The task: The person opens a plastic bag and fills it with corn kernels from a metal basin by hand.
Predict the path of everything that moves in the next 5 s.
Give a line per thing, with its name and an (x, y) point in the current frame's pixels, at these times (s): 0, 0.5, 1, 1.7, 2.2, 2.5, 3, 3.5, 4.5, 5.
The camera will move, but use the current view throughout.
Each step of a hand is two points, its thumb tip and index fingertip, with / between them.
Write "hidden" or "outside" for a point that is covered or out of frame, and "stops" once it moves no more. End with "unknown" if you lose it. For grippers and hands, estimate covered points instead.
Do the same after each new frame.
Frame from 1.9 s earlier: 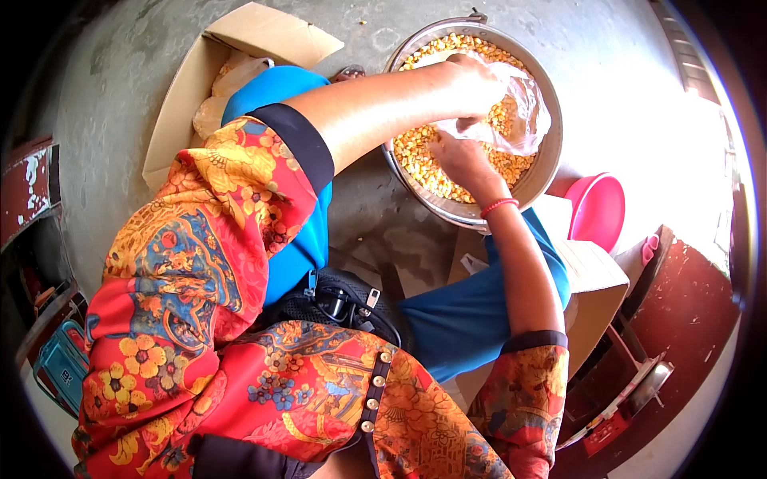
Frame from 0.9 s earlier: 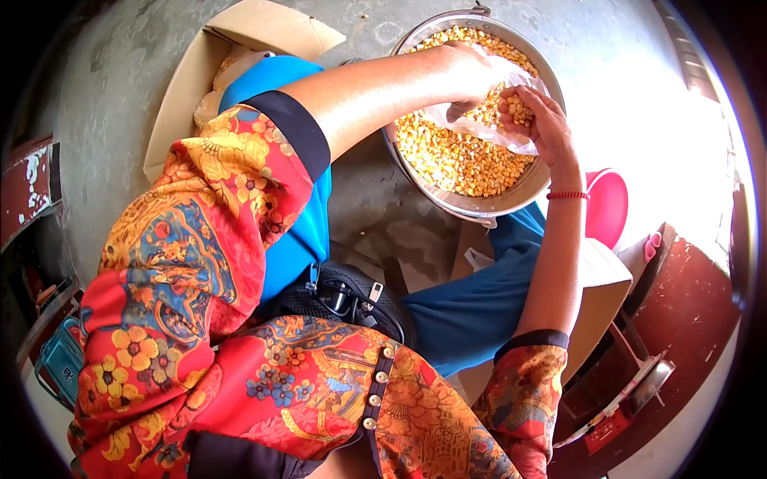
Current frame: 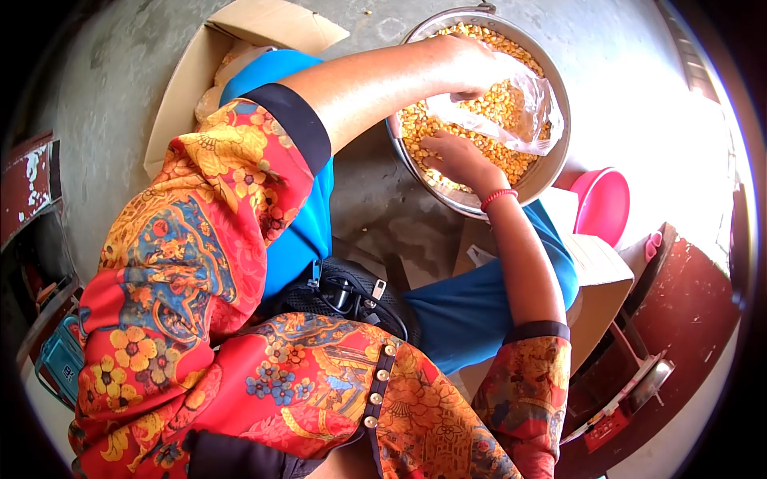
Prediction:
left hand: (452, 90)/(480, 82) (452, 94)/(473, 92) (457, 89)/(477, 93) (460, 93)/(472, 92) (462, 90)/(474, 91) (460, 95)/(475, 92) (459, 96)/(475, 97) (475, 90)/(482, 87) (478, 87)/(485, 83) (477, 80)/(484, 77)
right hand: (429, 161)/(425, 150) (467, 159)/(467, 166) (513, 102)/(507, 93) (434, 166)/(429, 150) (476, 149)/(469, 149) (525, 100)/(528, 93) (444, 163)/(441, 142) (460, 163)/(458, 165) (444, 166)/(439, 144) (452, 158)/(452, 162)

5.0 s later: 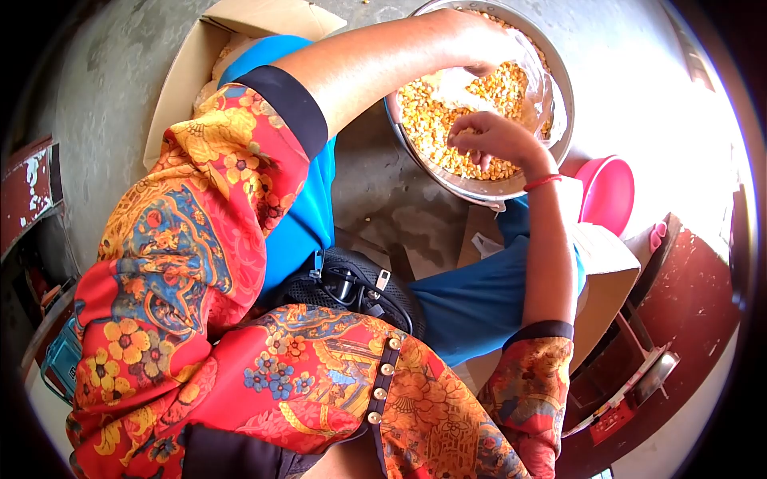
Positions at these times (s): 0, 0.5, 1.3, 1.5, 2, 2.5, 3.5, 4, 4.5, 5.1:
left hand: (476, 62)/(483, 59) (477, 65)/(484, 65) (482, 65)/(494, 60) (509, 60)/(526, 65) (508, 59)/(515, 58) (504, 60)/(506, 60) (504, 61)/(512, 59) (479, 68)/(492, 63) (478, 68)/(486, 63) (495, 66)/(496, 64)
right hand: (453, 142)/(453, 146) (521, 75)/(515, 66) (434, 154)/(440, 150) (442, 152)/(447, 158) (522, 69)/(511, 63) (436, 143)/(421, 113) (515, 73)/(508, 66) (446, 142)/(437, 123) (453, 160)/(450, 164) (514, 85)/(507, 74)

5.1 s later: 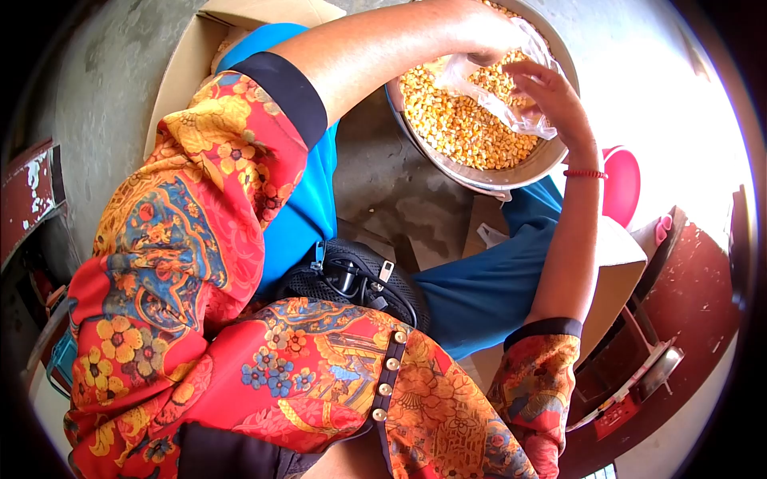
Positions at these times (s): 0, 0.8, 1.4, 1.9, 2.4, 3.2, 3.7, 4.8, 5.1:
clear plastic bag: (499, 80) (509, 80) (497, 79) (508, 80) (505, 78) (504, 77) (507, 63) (507, 66) (514, 66)
left hand: (498, 52)/(499, 50) (478, 57)/(483, 50) (486, 53)/(491, 50) (491, 52)/(485, 50) (498, 50)/(486, 50) (486, 50)/(506, 45) (512, 32)/(556, 14) (509, 34)/(500, 25) (533, 47)/(544, 25)
right hand: (518, 72)/(511, 61) (455, 147)/(454, 149) (524, 64)/(516, 53) (450, 141)/(440, 117) (451, 144)/(454, 145) (550, 74)/(559, 59) (612, 79)/(605, 76) (560, 55)/(557, 44) (479, 75)/(478, 42)

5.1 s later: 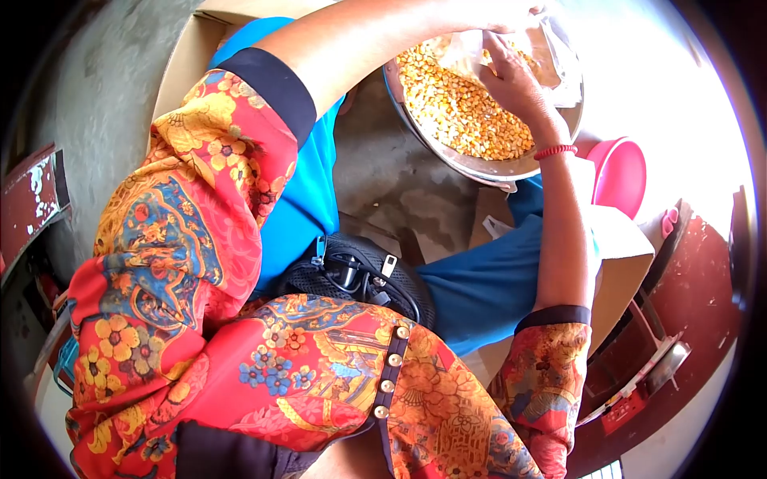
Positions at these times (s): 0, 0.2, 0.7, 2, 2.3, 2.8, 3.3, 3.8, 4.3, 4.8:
clear plastic bag: (515, 54) (495, 56) (503, 63) (496, 65) (495, 61) (502, 63) (514, 76) (515, 76) (500, 75) (505, 71)
left hand: (534, 34)/(544, 12) (516, 21)/(530, 10) (509, 29)/(519, 37) (518, 37)/(510, 41) (520, 32)/(520, 36) (499, 41)/(517, 45) (496, 45)/(499, 47) (475, 47)/(489, 46) (479, 48)/(505, 45) (478, 42)/(511, 43)
right hand: (480, 65)/(478, 31) (484, 63)/(474, 48) (535, 59)/(529, 58) (519, 60)/(507, 57) (511, 74)/(498, 73) (507, 108)/(510, 111) (458, 120)/(453, 106) (456, 136)/(451, 134) (520, 69)/(507, 70) (465, 120)/(459, 118)

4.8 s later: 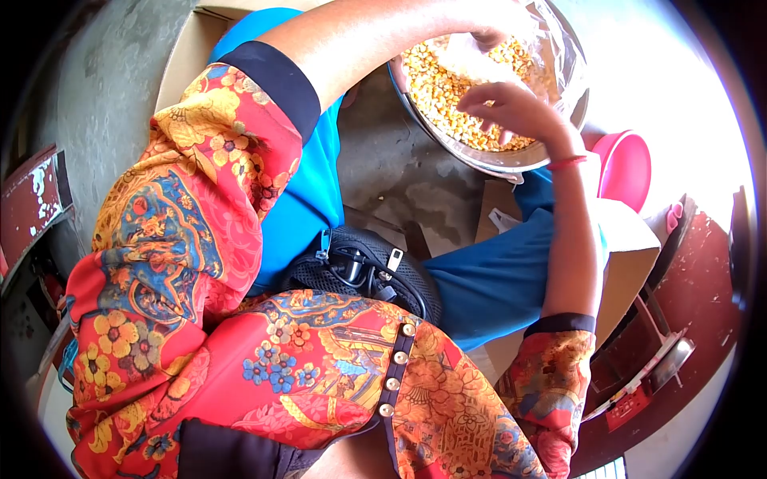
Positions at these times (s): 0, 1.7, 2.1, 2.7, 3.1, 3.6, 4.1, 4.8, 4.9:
right hand: (470, 110)/(464, 109) (475, 117)/(470, 98) (449, 127)/(452, 122) (529, 49)/(514, 47) (485, 88)/(476, 94) (451, 125)/(448, 118) (484, 99)/(476, 103) (564, 70)/(578, 49) (556, 89)/(567, 60)

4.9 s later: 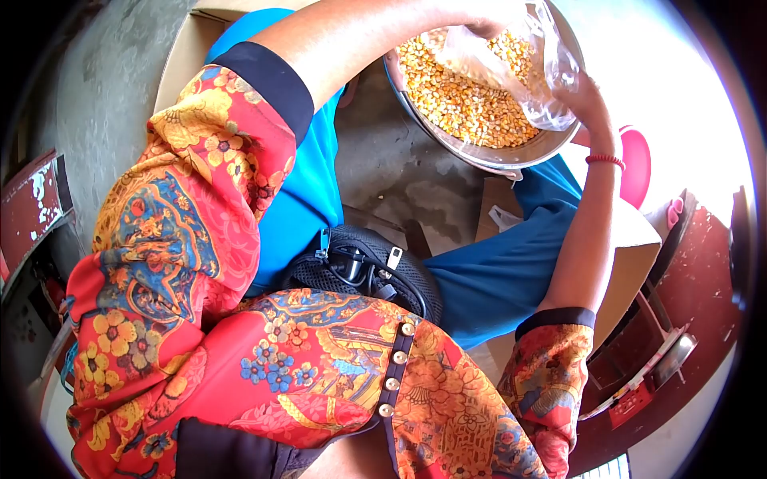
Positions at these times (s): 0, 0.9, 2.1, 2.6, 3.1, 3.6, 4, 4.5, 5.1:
clear plastic bag: (512, 61) hidden (524, 23) (509, 26) (506, 24) (507, 33) (519, 43) (534, 49) (536, 56)

